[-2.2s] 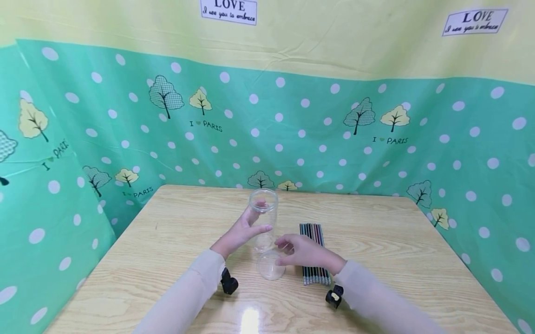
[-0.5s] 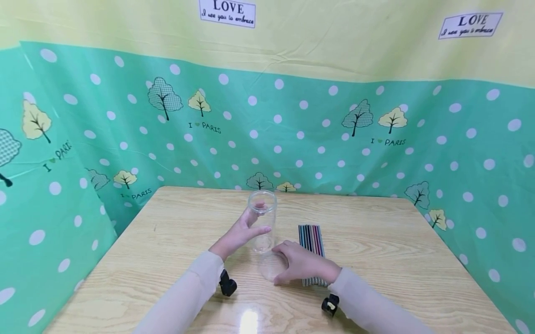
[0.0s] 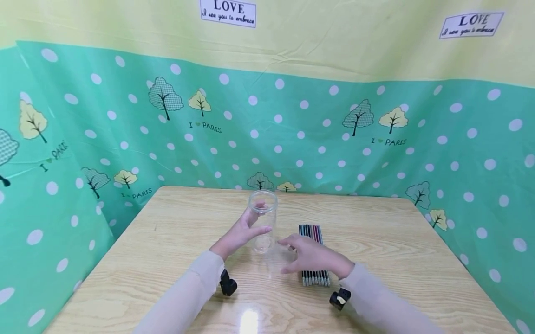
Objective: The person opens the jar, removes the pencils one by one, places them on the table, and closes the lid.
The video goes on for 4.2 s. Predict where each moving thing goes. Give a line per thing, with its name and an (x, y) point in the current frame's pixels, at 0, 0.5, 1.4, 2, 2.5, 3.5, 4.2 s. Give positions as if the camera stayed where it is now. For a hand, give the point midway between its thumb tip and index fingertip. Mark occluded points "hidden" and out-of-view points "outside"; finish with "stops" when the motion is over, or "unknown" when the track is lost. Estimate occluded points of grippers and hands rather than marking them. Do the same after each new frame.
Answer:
clear plastic jar lid: (279, 258) (287, 243) (287, 214) (277, 202) (266, 200) stops
right hand: (277, 258) (283, 245) (283, 216) (275, 205) (267, 203) (261, 200) (261, 202)

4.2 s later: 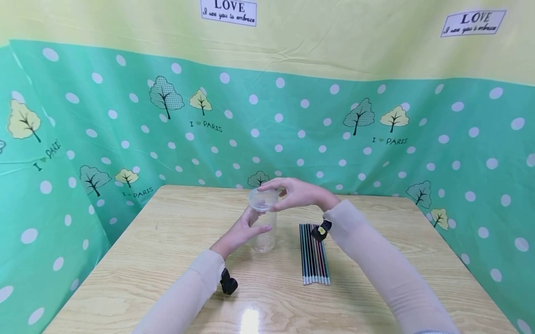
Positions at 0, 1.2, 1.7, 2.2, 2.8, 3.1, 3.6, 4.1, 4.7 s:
right hand: (261, 201) (255, 191) (260, 196) (256, 197) (254, 194) (261, 189) (261, 195) (257, 197) (259, 186)

